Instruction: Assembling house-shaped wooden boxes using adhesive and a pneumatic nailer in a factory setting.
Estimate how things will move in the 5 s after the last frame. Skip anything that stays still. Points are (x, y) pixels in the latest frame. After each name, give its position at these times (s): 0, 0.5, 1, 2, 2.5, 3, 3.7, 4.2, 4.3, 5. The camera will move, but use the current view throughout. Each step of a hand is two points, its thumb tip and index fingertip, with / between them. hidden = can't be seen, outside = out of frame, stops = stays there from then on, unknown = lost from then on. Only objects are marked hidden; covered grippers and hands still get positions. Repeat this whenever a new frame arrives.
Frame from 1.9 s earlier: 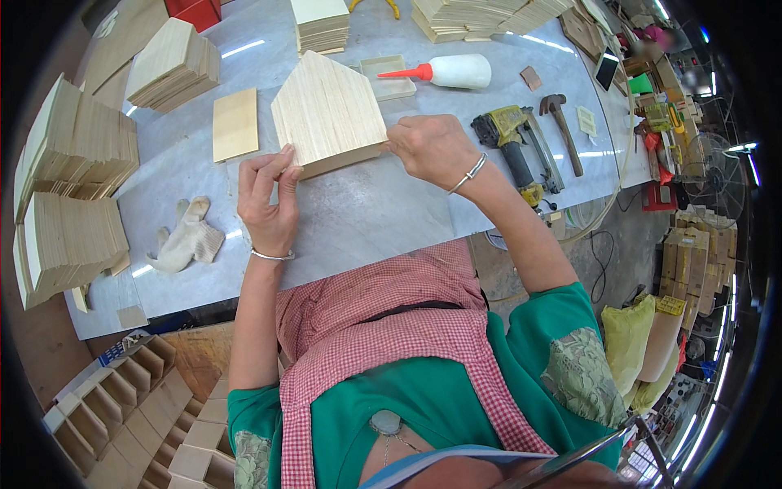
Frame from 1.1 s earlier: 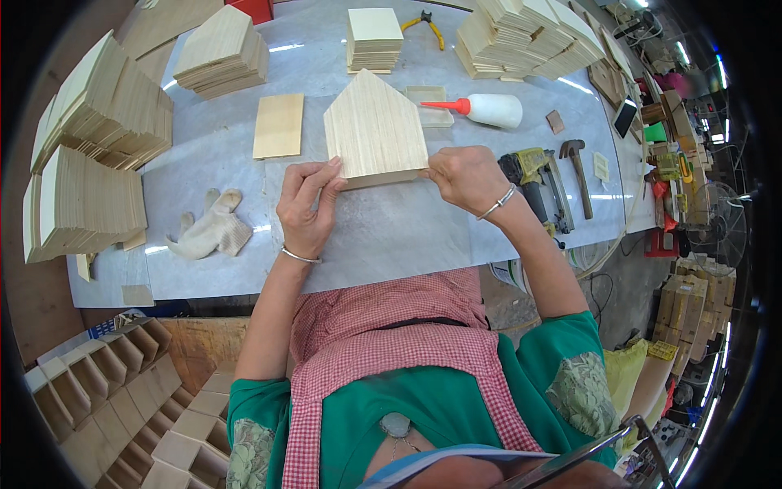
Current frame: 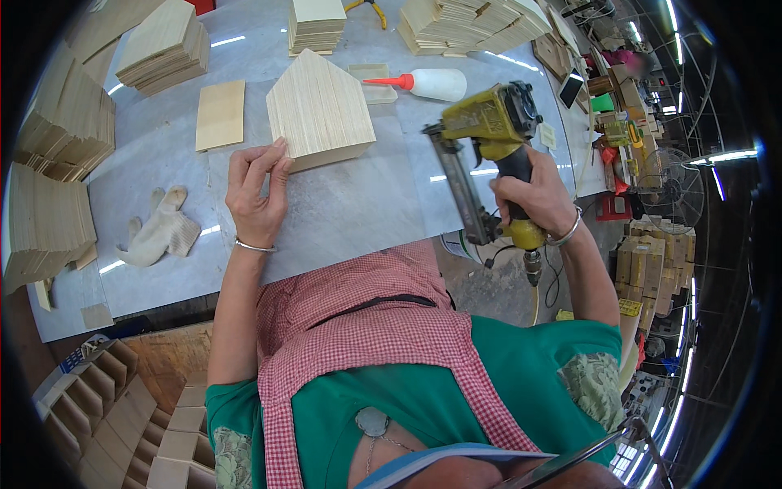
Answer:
house-shaped wooden box: (320, 111) (321, 111) (322, 111) (314, 106) (307, 105) (299, 103) (298, 102) (323, 116) (337, 119) (339, 127)
yellow pneumatic nail gun: (491, 144) (449, 136) (450, 137) (391, 131) (386, 130) (345, 131) (332, 135) (431, 117) (429, 120) (449, 123)
right hand: (493, 177)/(493, 164) (446, 179)/(457, 180) (447, 178)/(455, 178) (402, 185)/(417, 182) (402, 188)/(413, 185) (371, 197)/(383, 176) (366, 194)/(387, 172) (441, 158)/(450, 153) (443, 161)/(450, 155) (461, 170)/(453, 148)

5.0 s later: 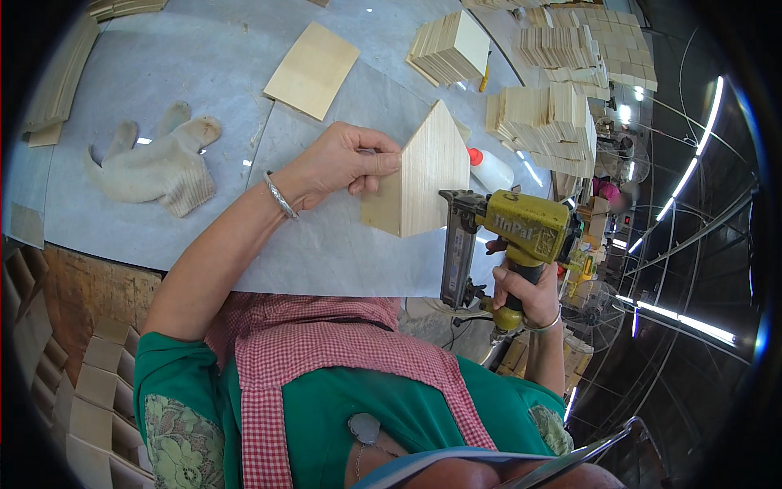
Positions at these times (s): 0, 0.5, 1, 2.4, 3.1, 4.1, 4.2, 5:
house-shaped wooden box: (422, 174) (421, 174) (421, 173) (414, 183) (414, 183) (424, 170) (424, 171) (405, 163)
yellow pneumatic nail gun: (513, 238) (513, 238) (514, 238) (496, 188) (496, 185) (490, 236) (488, 237) (490, 246)
left hand: (399, 161)/(404, 164) (396, 157)/(403, 161) (403, 165)/(405, 161) (400, 212)/(378, 145) (399, 212)/(377, 146) (395, 217)/(375, 152) (392, 215)/(376, 151) (368, 184)/(360, 136)
right hand: (495, 273)/(494, 250) (496, 273)/(495, 248) (492, 275)/(493, 249) (497, 228)/(504, 197) (500, 226)/(504, 196) (512, 267)/(511, 230) (511, 265)/(506, 227) (476, 256)/(493, 251)

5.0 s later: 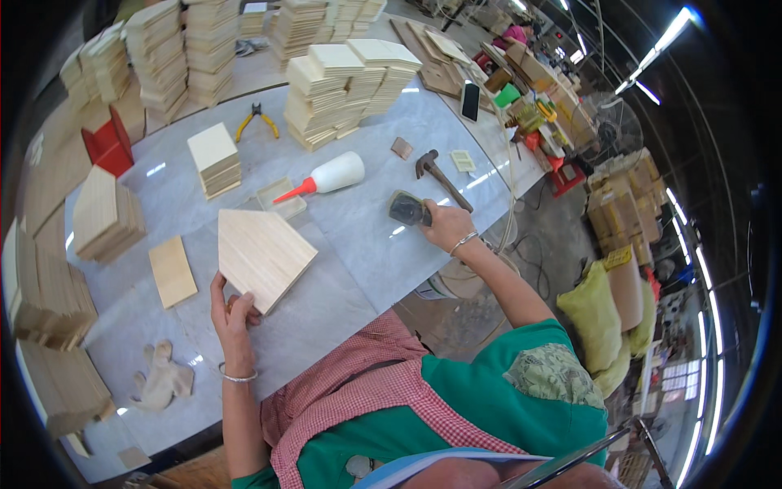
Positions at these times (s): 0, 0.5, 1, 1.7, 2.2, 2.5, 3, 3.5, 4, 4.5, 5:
house-shaped wooden box: (263, 254) (250, 263) (233, 279) (239, 278) (242, 277) (241, 276) (236, 277) (224, 274) stops
yellow pneumatic nail gun: (413, 211) (397, 211) (407, 218) (407, 218) (407, 218) (407, 218) (399, 215) (410, 200) (325, 240) (317, 243) (319, 252)
left hand: (248, 295)/(229, 270) (221, 278)/(217, 267) (195, 274)/(200, 267) (252, 321)/(249, 292) (245, 318)/(245, 291) (243, 317)/(242, 292) (250, 316)/(245, 289) (262, 308)/(252, 283) (268, 304)/(257, 281) (268, 304)/(258, 280) (253, 308)/(249, 289)
right hand: (416, 228)/(427, 208) (385, 229)/(395, 206) (276, 274)/(264, 261) (259, 293)/(253, 287) (259, 290)/(252, 286) (260, 289)/(248, 285) (393, 236)/(398, 206) (420, 232)/(416, 208) (345, 282)/(345, 264) (338, 284)/(338, 265) (344, 297)/(341, 278)

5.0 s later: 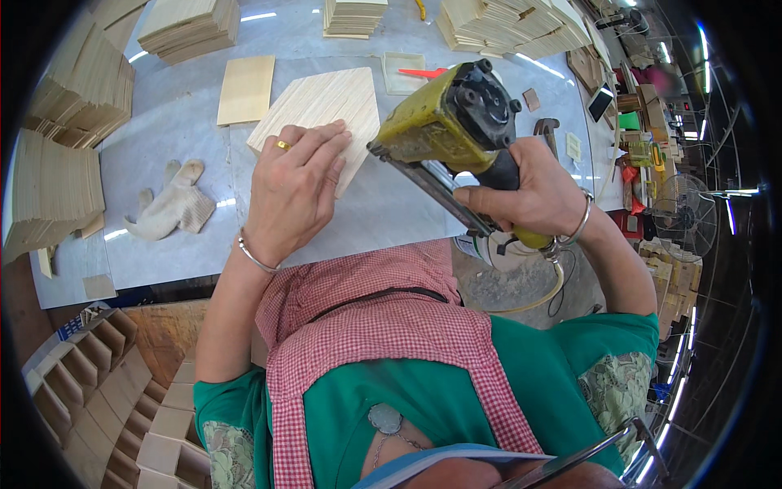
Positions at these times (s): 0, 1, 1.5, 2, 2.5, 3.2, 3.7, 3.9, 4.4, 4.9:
house-shaped wooden box: (325, 115) (326, 113) (335, 120) (344, 142) (352, 140) (352, 141) (351, 141) (350, 141) (360, 149) (360, 151)
yellow pneumatic nail gun: (459, 137) (494, 158) (515, 148) (506, 166) stops
white glue bottle with red nozzle: (440, 73) (440, 73) (440, 73) (440, 73) (465, 87) (444, 106) (406, 104) (405, 100) (404, 67) (421, 74)
left hand: (337, 161)/(344, 138) (347, 173)/(345, 137) (293, 131)/(311, 110) (298, 187)/(269, 130) (334, 194)/(301, 115) (333, 201)/(303, 120) unknown
right hand: (463, 198)/(460, 177) (488, 201)/(496, 186) (500, 171)/(521, 147) (507, 121)/(518, 107) (468, 103)/(477, 76) (474, 95)/(471, 60) (435, 99)/(439, 57) (434, 94)/(438, 53) (435, 59)/(441, 29) (457, 59)/(454, 40)

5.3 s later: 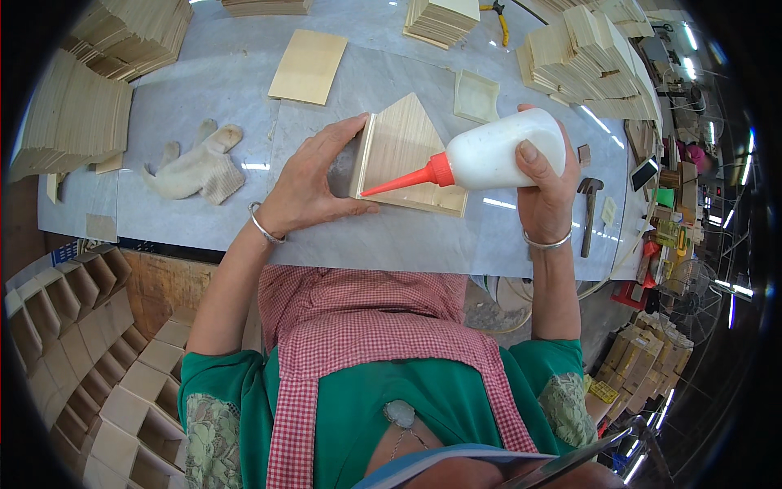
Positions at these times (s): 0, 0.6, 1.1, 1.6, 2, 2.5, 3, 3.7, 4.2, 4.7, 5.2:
house-shaped wooden box: (407, 156) (407, 160) (400, 160) (396, 163) stops
white glue bottle with red nozzle: (495, 152) (534, 184) (560, 207) (564, 184) (565, 160) (547, 131) (513, 121) (538, 124) stops
house-shaped wooden panel: outside outside outside outside outside outside outside (390, 17) (432, 108) (426, 148) (419, 151)
left hand: (372, 213)/(366, 119) (368, 212)/(364, 118) (365, 213)/(359, 121) (365, 214)/(359, 123) (365, 217)/(361, 125) (339, 204)/(341, 117) outside (250, 18)/(384, 20) (346, 131)/(347, 112) (360, 205)/(349, 156) (359, 198)/(352, 160)
right hand: (523, 145)/(524, 108) (560, 179)/(567, 143) (585, 206)/(592, 173) (589, 184)/(594, 156) (589, 156)/(595, 135) (586, 125)/(562, 118) (544, 110)/(537, 113) (474, 102)/(468, 88) (475, 141)/(468, 138) (464, 177)/(472, 159) (457, 175)/(473, 155)

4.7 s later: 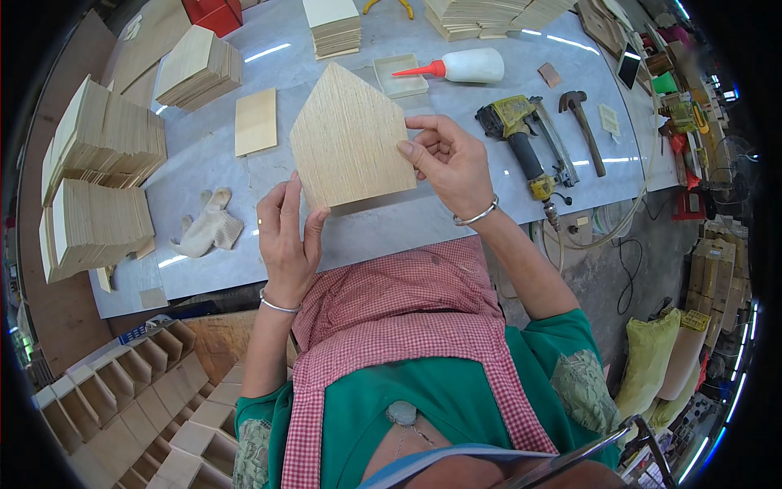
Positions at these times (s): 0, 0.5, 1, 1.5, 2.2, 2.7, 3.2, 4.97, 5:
house-shaped wooden box: (367, 203) (367, 203) (356, 175) (356, 158) stops
house-shaped wooden panel: (351, 139) (350, 144) (348, 127) (345, 114) stops
left hand: (325, 208)/(296, 174) (322, 203)/(303, 176) (311, 182)/(300, 168) (308, 170)/(300, 160) (309, 175)/(302, 159) (309, 174)/(302, 159) (305, 174)/(302, 159) stops
right hand: (400, 146)/(405, 128) (400, 148)/(408, 124) (413, 167)/(414, 159) (410, 147)/(409, 138) (413, 149)/(418, 147) (416, 148)/(422, 149) (412, 151)/(409, 141) (433, 156)/(430, 141) (448, 151)/(446, 137)

